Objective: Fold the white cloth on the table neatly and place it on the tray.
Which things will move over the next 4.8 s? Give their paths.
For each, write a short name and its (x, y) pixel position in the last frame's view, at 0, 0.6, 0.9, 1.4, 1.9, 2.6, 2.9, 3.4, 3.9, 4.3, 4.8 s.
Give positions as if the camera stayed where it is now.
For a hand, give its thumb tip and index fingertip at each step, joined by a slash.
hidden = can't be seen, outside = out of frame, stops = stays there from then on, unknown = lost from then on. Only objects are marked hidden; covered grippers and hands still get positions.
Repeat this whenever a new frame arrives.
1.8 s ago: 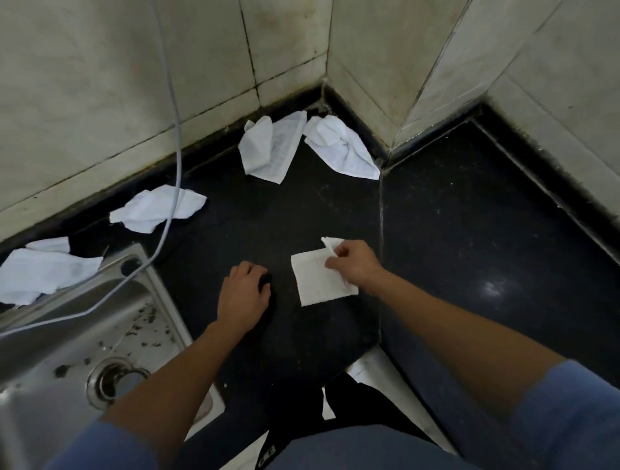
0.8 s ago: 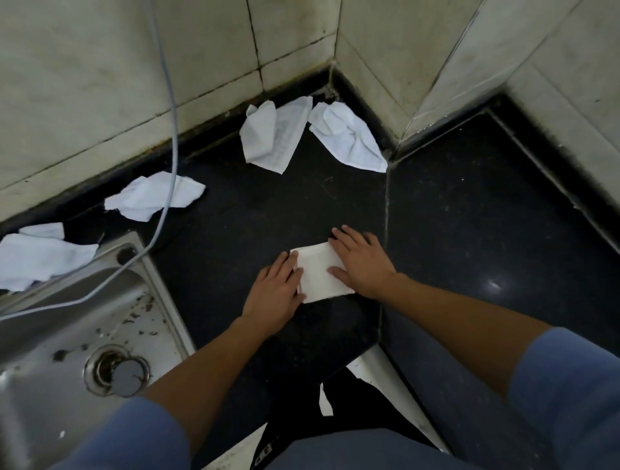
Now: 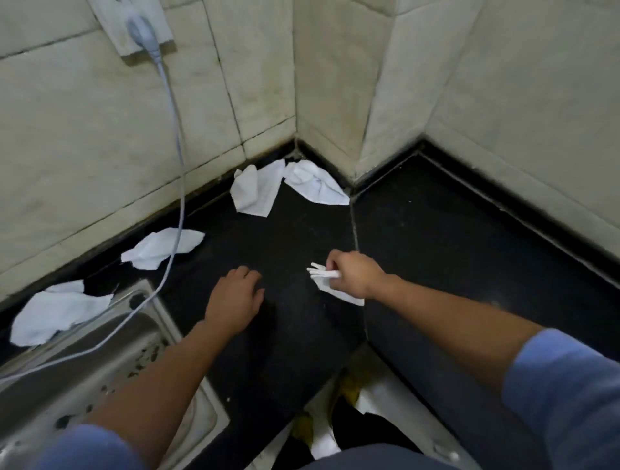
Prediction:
white cloth: (332, 285) outside outside hidden hidden hidden hidden hidden hidden hidden hidden
left hand: (261, 292)/(257, 282) (485, 352)/(487, 334) outside outside unknown
right hand: (328, 282)/(330, 272) (598, 433)/(617, 446) outside unknown

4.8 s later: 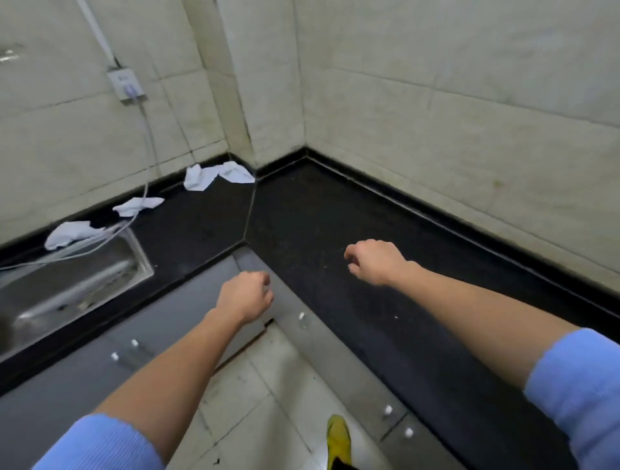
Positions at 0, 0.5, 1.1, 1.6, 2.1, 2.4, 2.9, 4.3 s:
white cloth: (235, 173) (235, 173) (235, 173) (231, 168) (231, 173) (216, 198) (216, 218) (211, 214)
left hand: (270, 286)/(267, 281) (187, 240)/(183, 243) (168, 201)/(167, 203) (184, 198)/(183, 201) (182, 202)/(180, 204) (181, 207)/(181, 209) (200, 217)/(196, 220) (196, 217)/(195, 217)
right hand: (350, 263)/(346, 256) (247, 219)/(245, 217) (223, 195)/(225, 195) (235, 177)/(238, 173) (231, 174)/(234, 177) (218, 203)/(218, 206) (218, 205)/(222, 202) (232, 205)/(240, 206)

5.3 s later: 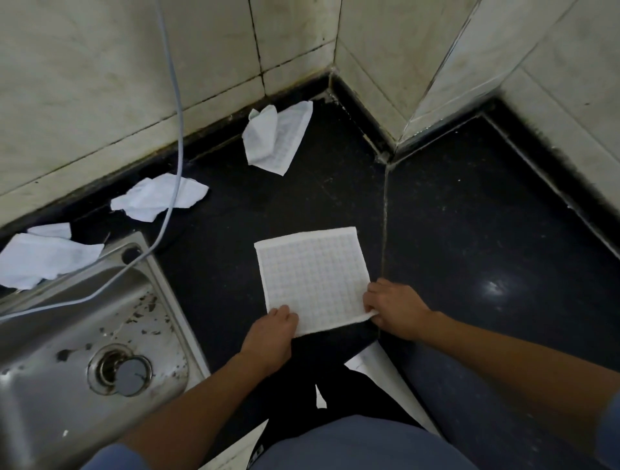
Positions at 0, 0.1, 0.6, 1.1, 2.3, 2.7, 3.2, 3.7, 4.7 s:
white cloth: (314, 280) (314, 286) (315, 268) (310, 262) (309, 267) (274, 273) (272, 273) (279, 271) (348, 350)
left hand: (284, 334)/(291, 325) (277, 336)/(282, 334) (261, 251)/(264, 248) (282, 271)/(283, 271) (255, 294)/(256, 277) (226, 298)/(227, 282) (248, 286)/(247, 268) (262, 296)/(262, 270) (260, 328)/(265, 306)
right hand: (374, 319)/(370, 311) (373, 314)/(371, 314) (358, 249)/(362, 248) (329, 278)/(330, 275) (338, 256)/(353, 259) (277, 263)/(282, 261) (287, 263)/(287, 255) (294, 264)/(294, 244) (352, 323)/(361, 316)

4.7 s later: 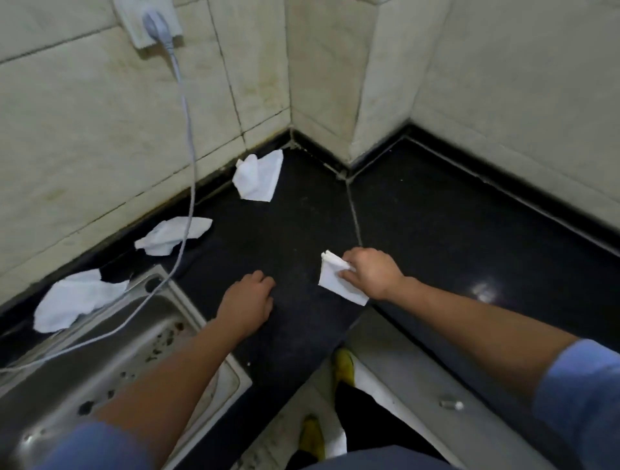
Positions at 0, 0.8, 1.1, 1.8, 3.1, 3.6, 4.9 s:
white cloth: (340, 279) outside outside hidden hidden hidden hidden
left hand: (272, 295)/(272, 282) outside outside outside unknown
right hand: (340, 271)/(346, 268) outside outside unknown

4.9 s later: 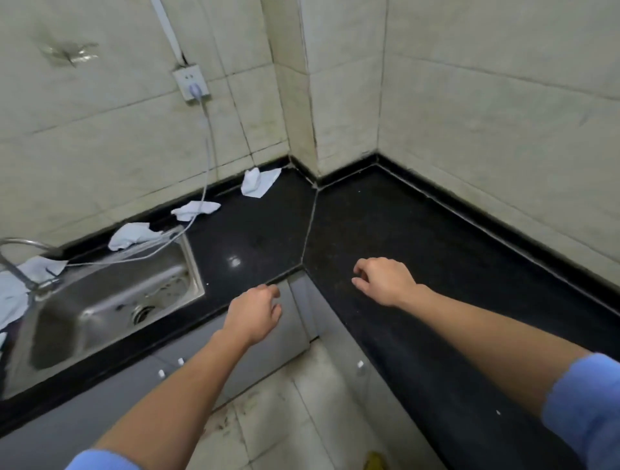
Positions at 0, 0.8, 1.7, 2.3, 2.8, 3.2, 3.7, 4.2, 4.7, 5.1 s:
white cloth: (259, 182) (259, 182) (260, 185) (260, 236) (261, 239) (261, 236) (260, 232) (264, 234) (267, 234) (272, 237)
left hand: (280, 300)/(278, 290) (204, 231)/(203, 231) (210, 232)/(210, 233) (222, 242)/(224, 243) (245, 234)/(242, 245) (234, 237)/(234, 235) (244, 252)/(238, 245) (241, 261)/(243, 257) (245, 266)/(245, 263) (240, 246)/(244, 244)
right hand: (352, 276)/(354, 269) (252, 218)/(257, 216) (254, 191)/(257, 189) (266, 246)/(261, 244) (277, 228)/(286, 226) (293, 219)/(296, 215) (273, 239)/(282, 228) (290, 249)/(289, 244) (288, 239)/(293, 244) (302, 235)/(299, 235)

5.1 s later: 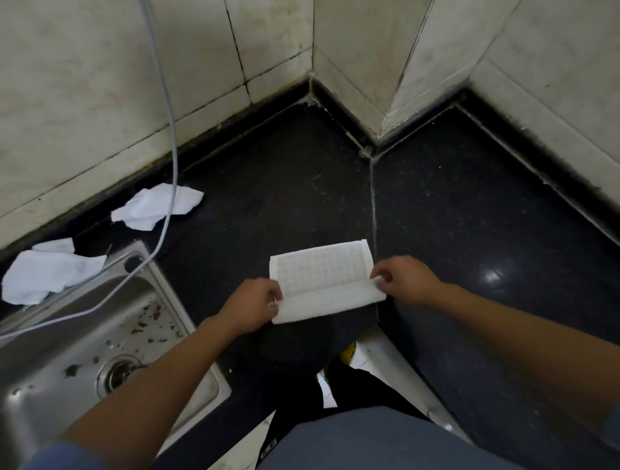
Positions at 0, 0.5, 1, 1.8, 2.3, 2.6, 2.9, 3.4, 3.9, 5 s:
white cloth: (325, 281) (324, 271) (320, 272) (315, 268) (291, 276) (291, 278) (292, 276) (296, 283) (329, 252) outside
left hand: (274, 307)/(279, 302) (269, 262)/(272, 261) (283, 305)/(281, 303) (261, 298)/(260, 280) (227, 309)/(223, 294) (280, 297)/(279, 270) (278, 296)/(277, 266) (234, 336)/(226, 321) (258, 283)/(254, 269) outside
right hand: (380, 283)/(371, 277) (367, 241)/(368, 236) (355, 281)/(355, 282) (344, 250)/(355, 251) (266, 284)/(275, 282) (308, 285)/(300, 258) (308, 286)/(304, 254) (288, 268)/(286, 261) (335, 247)/(335, 241) outside

